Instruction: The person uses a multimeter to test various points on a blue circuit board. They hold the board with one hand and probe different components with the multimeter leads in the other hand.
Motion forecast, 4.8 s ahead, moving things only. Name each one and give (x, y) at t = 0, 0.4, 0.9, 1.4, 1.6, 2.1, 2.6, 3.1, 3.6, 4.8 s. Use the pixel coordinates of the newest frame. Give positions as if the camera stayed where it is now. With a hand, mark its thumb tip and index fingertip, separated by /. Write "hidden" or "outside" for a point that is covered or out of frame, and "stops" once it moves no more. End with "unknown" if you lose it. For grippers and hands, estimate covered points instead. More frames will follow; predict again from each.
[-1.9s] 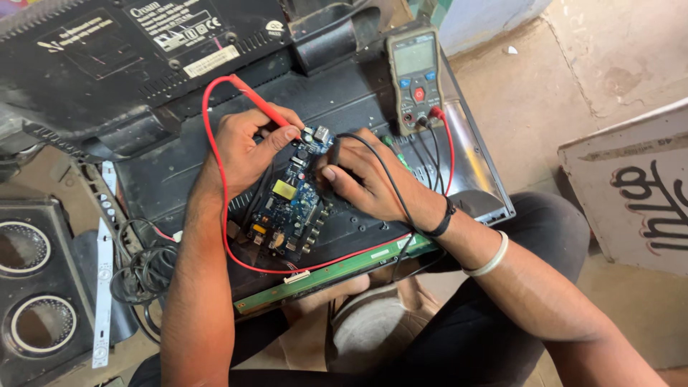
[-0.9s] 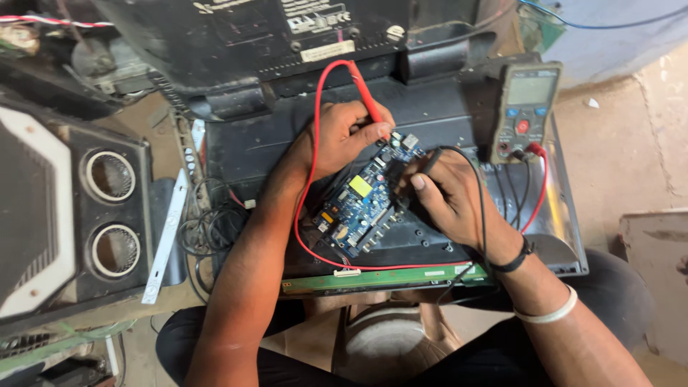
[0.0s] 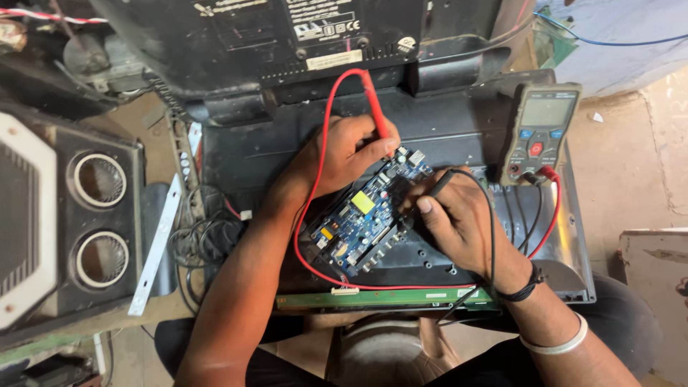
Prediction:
red multimeter probe: (376, 109) (384, 114) (378, 108) (392, 112) (385, 114) (400, 132) (397, 151) (389, 152) (397, 145) (398, 130)
left hand: (396, 142)/(395, 139) (397, 150)/(390, 142) (400, 148)/(387, 143) (397, 159)/(392, 154) (396, 161)/(394, 153) (398, 178)/(394, 163) (397, 188)/(387, 171) (397, 190)/(387, 174) (398, 188)/(388, 167) (399, 175)/(393, 171)

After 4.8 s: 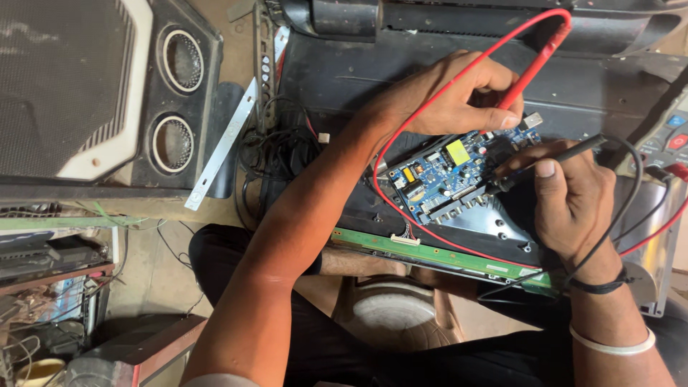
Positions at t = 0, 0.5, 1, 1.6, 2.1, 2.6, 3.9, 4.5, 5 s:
red multimeter probe: (531, 72) (533, 76) (525, 79) (480, 86) (475, 84) (510, 56) (509, 72) (505, 67) (508, 75)
black multimeter probe: (553, 160) (559, 158) (551, 152) (565, 157) (546, 149) (538, 144) (541, 141) stops
left hand: (514, 125)/(504, 121) (513, 125)/(503, 118) (516, 113)/(506, 102) (479, 122)/(494, 113) (474, 121)/(485, 114) (508, 103)/(507, 93) (501, 117)/(491, 100) (501, 117)/(496, 100) (501, 120)/(498, 102)
right hand: (543, 156)/(517, 169) (547, 154)/(519, 165) (540, 156)/(518, 163) (547, 187)/(537, 182) (534, 177)/(528, 178) (529, 152)/(516, 155) (530, 143)/(508, 153) stops

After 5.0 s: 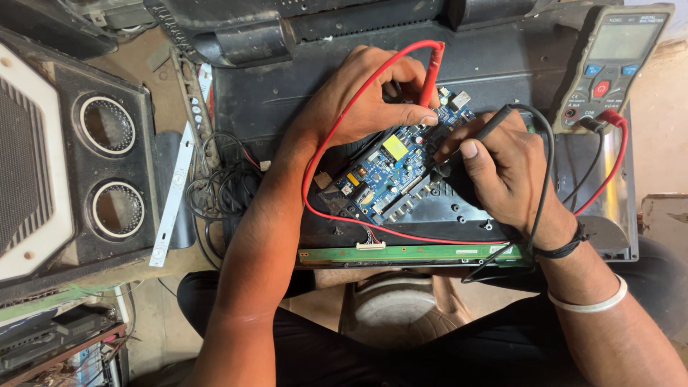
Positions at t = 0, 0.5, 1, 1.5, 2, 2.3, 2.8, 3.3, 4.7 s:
red multimeter probe: (431, 77) (432, 73) (424, 65) (428, 67) (422, 75) (416, 89) (422, 68) (421, 68) (429, 67)

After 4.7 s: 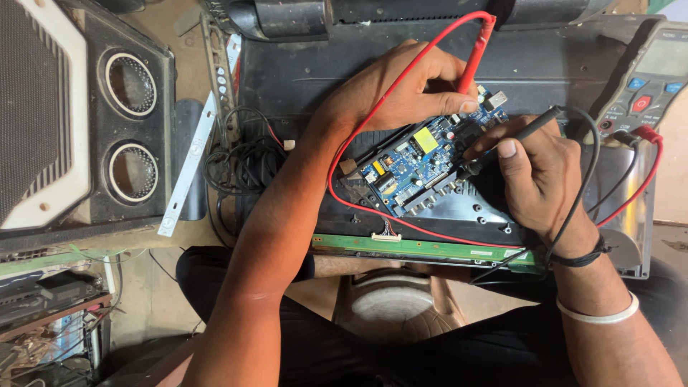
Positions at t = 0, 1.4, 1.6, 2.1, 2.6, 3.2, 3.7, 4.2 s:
red multimeter probe: (474, 59) (465, 61) (466, 62) (467, 64) (449, 78) (411, 87) (367, 78) (343, 85)
black multimeter probe: (518, 135) (585, 121) (544, 128) (542, 126) (522, 136) (536, 149) (542, 152) (548, 143)
left hand: (470, 111)/(465, 96) (472, 106)/(470, 97) (474, 108)/(472, 95) (475, 110)/(473, 101) (459, 117)/(459, 112) (421, 129)/(430, 123) (381, 115)/(387, 109) (359, 113)/(369, 107)
right hand: (504, 138)/(484, 147) (579, 117)/(544, 131) (519, 136)/(509, 139) (518, 134)/(509, 135) (511, 159)/(509, 155) (517, 184)/(526, 184) (527, 187)/(522, 179) (535, 186)/(529, 181)

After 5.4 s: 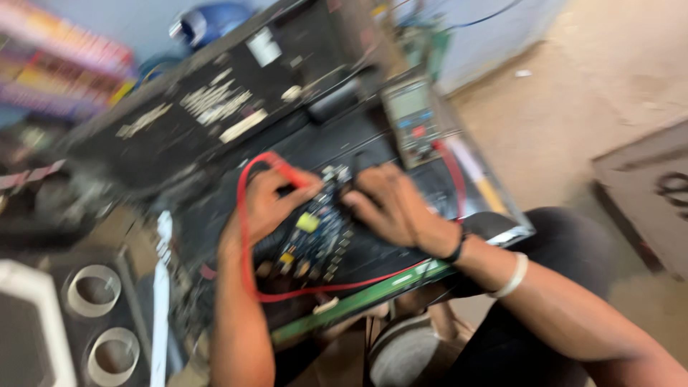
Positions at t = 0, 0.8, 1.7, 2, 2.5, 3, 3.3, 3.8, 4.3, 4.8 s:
black multimeter probe: (350, 183) (346, 201) (365, 178) stops
right hand: (347, 200)/(364, 200) (336, 214)/(336, 209) (350, 186)/(358, 184) (349, 187)/(357, 186) (350, 185)/(358, 184) (347, 185)/(356, 182) (346, 187)/(355, 181) (346, 185)/(356, 181) (344, 188)/(356, 183) (342, 189)/(350, 187)

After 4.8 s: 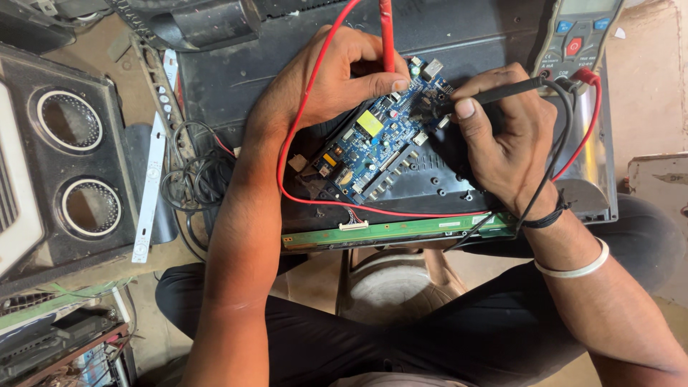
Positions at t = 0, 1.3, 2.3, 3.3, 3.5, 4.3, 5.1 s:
black multimeter probe: (498, 92) (495, 96) (486, 100) (517, 88) (521, 86) (517, 80) (510, 81)
right hand: (457, 98)/(461, 100) (455, 99)/(458, 101) (449, 104)/(452, 104) (488, 83)/(485, 90) (494, 81)/(489, 87) (498, 75)/(497, 65) (489, 79)/(488, 72)

